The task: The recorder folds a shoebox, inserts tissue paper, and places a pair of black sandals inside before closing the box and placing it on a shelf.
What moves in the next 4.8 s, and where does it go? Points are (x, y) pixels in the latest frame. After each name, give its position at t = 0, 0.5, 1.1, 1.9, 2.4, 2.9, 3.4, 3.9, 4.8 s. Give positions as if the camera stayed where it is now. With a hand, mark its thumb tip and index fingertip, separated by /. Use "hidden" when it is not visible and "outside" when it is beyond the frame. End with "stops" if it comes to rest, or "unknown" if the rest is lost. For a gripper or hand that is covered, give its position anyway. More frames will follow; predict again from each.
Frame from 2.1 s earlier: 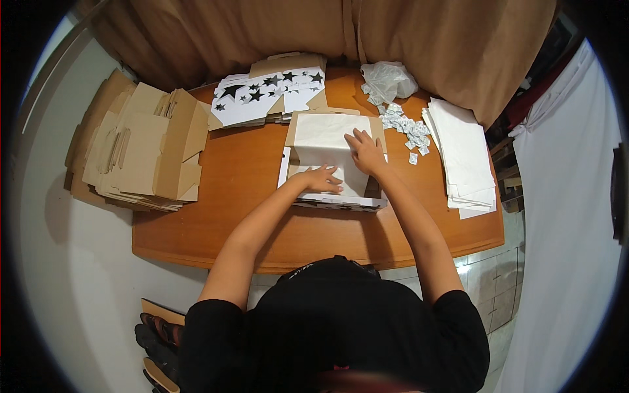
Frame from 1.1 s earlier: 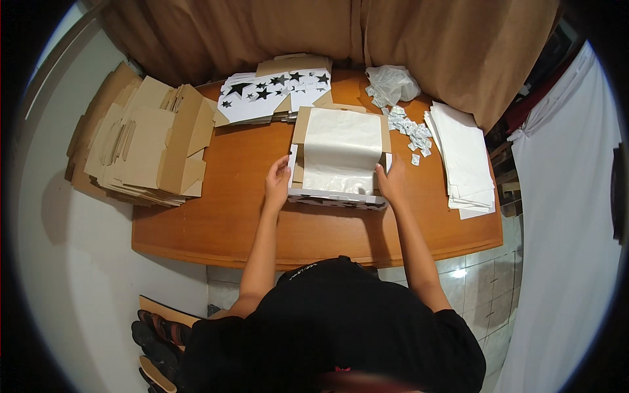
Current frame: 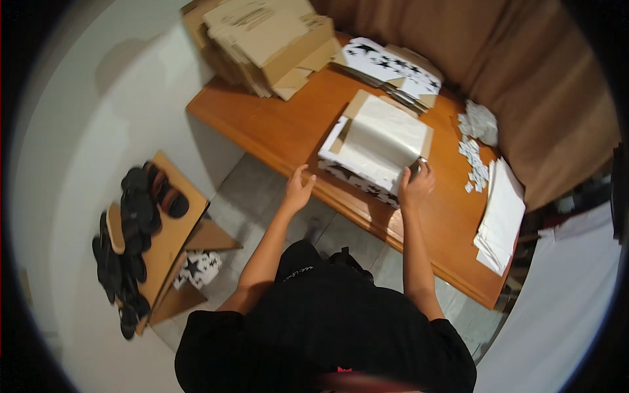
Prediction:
black flip-flop sandal: (113, 267) (113, 267) (113, 267) (113, 267) (108, 259) (104, 259) (97, 272) (114, 250) (281, 141)
black flip-flop sandal: hidden hidden hidden hidden hidden hidden (121, 263) (134, 186) (406, 153)
left hand: (310, 175)/(302, 166) (245, 235)/(240, 228) (169, 276)/(169, 273) (143, 288)/(143, 290) (122, 275)/(126, 268) (118, 270)/(119, 262) (113, 289)/(111, 281) (122, 279)/(122, 264) (235, 154)/(259, 146)
right hand: (406, 170)/(420, 162) (275, 220)/(270, 216) (164, 235)/(157, 220) (157, 216)/(163, 193) (159, 225)/(157, 203) (164, 228)/(161, 207) (166, 232)/(161, 215) (161, 183)/(163, 173) (451, 172)/(448, 169)

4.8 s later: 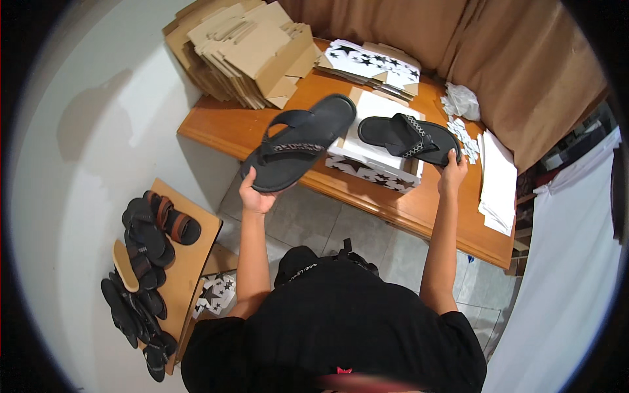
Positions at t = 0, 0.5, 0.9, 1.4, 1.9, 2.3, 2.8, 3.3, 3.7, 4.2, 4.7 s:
black flip-flop sandal: (299, 143) (331, 105) (351, 110) (356, 115) (356, 116) (355, 117) (370, 131) (383, 147) (371, 154) (371, 152) (416, 145)
black flip-flop sandal: (409, 139) (384, 150) (382, 158) (379, 164) (372, 166) (370, 161) (372, 156) hidden hidden hidden hidden
left hand: (250, 165)/(271, 154) (283, 114)/(304, 110) (307, 111)/(326, 114) (315, 116)/(333, 118) unknown
right hand: (451, 148)/(447, 146) (420, 154)/(420, 154) (414, 164)/(417, 164) (408, 169)/(411, 167) (402, 178)/(404, 181) (403, 169)/(404, 164) (392, 157)/(392, 115) (406, 165)/(394, 140) (384, 177)/(382, 149) (400, 151)/(401, 140) (410, 152)/(425, 146)

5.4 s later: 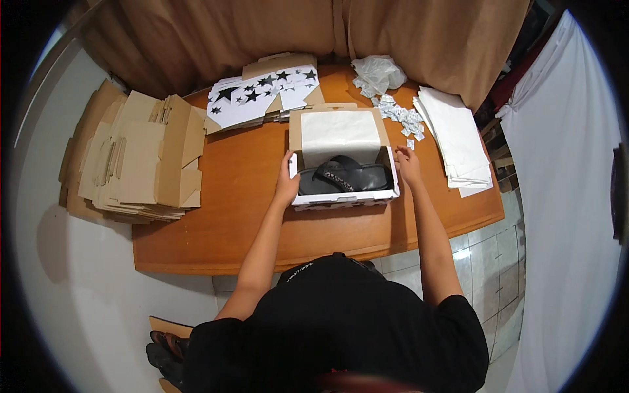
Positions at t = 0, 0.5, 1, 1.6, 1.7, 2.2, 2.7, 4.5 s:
white tissue paper sheet: (339, 137) (339, 137) (339, 137) (339, 137) (335, 135) (339, 135) (347, 156) (342, 177)
small white silica gel packet: (410, 144) (400, 145) (406, 141) (326, 182) (326, 182) (326, 182) (326, 182) hidden
left hand: (293, 177)/(288, 154) (289, 183)/(288, 162) (291, 182)/(290, 162) (292, 165)/(290, 152) (296, 155)/(293, 143) (309, 138)/(289, 126) (304, 157)/(306, 152) (301, 193)/(305, 182)
right hand: (394, 150)/(393, 145) (400, 149)/(403, 145) (407, 140)/(405, 138) (363, 134)/(366, 126) (365, 131)/(373, 123) (357, 132)/(365, 123) (381, 149)/(380, 147) (376, 186)/(376, 168)

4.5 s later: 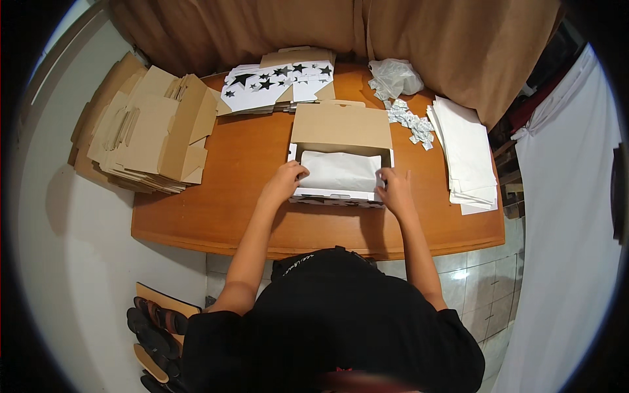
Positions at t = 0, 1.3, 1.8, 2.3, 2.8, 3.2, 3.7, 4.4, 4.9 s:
left hand: (301, 182)/(307, 172) (355, 208)/(354, 190) (330, 197)/(328, 181) (379, 199)/(381, 175) (375, 208)/(379, 187) (368, 205)/(366, 185) (349, 206)/(350, 191) (327, 214)/(320, 201) (331, 216)/(324, 195)
right hand: (378, 188)/(380, 171) (383, 172)/(393, 153) (381, 146)/(395, 134) (384, 123)/(392, 123) (386, 123)/(392, 122) (382, 132)/(395, 123) (413, 130)/(397, 131) (367, 195)/(379, 178) (361, 196)/(369, 175)

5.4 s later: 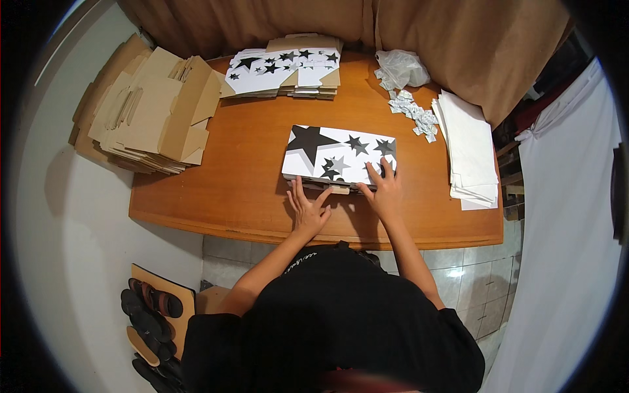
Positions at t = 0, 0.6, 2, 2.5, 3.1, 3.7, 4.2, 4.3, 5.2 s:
star-patterned shoebox: (340, 158) (341, 159) (331, 165) (309, 188) (190, 267) hidden hidden hidden hidden
left hand: (328, 207)/(331, 188) (326, 202)/(332, 189) (324, 186)/(317, 173) (300, 210)/(293, 203) (214, 316)/(201, 286) unknown
right hand: (361, 184)/(370, 165) (352, 197)/(353, 177) (374, 157)/(383, 154) (334, 208)/(335, 187) (251, 319)/(228, 256) unknown

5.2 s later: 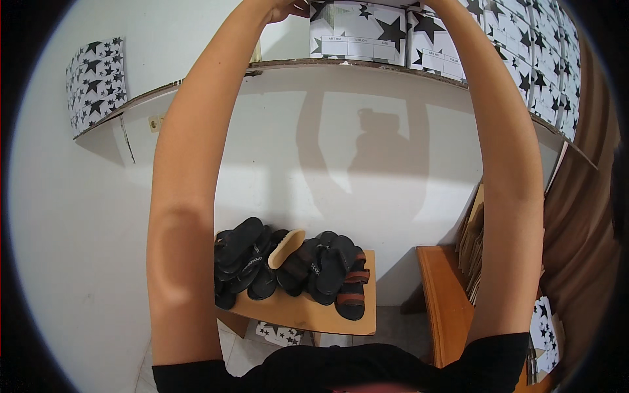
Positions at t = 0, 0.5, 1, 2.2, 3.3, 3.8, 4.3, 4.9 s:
flat star-patterned shoebox blank: (545, 332) (545, 332) (545, 332) (545, 332) (545, 332) (546, 334) (560, 342) (551, 374)
left hand: outside outside outside (570, 187)/(575, 161) (518, 354)/(530, 339) (529, 338)/(530, 334) (568, 332)/(564, 329) (544, 352)/(555, 333)
right hand: outside outside outside (564, 258)/(570, 246) (515, 375)/(514, 374) (508, 384)/(507, 384) (525, 380)/(523, 386) unknown

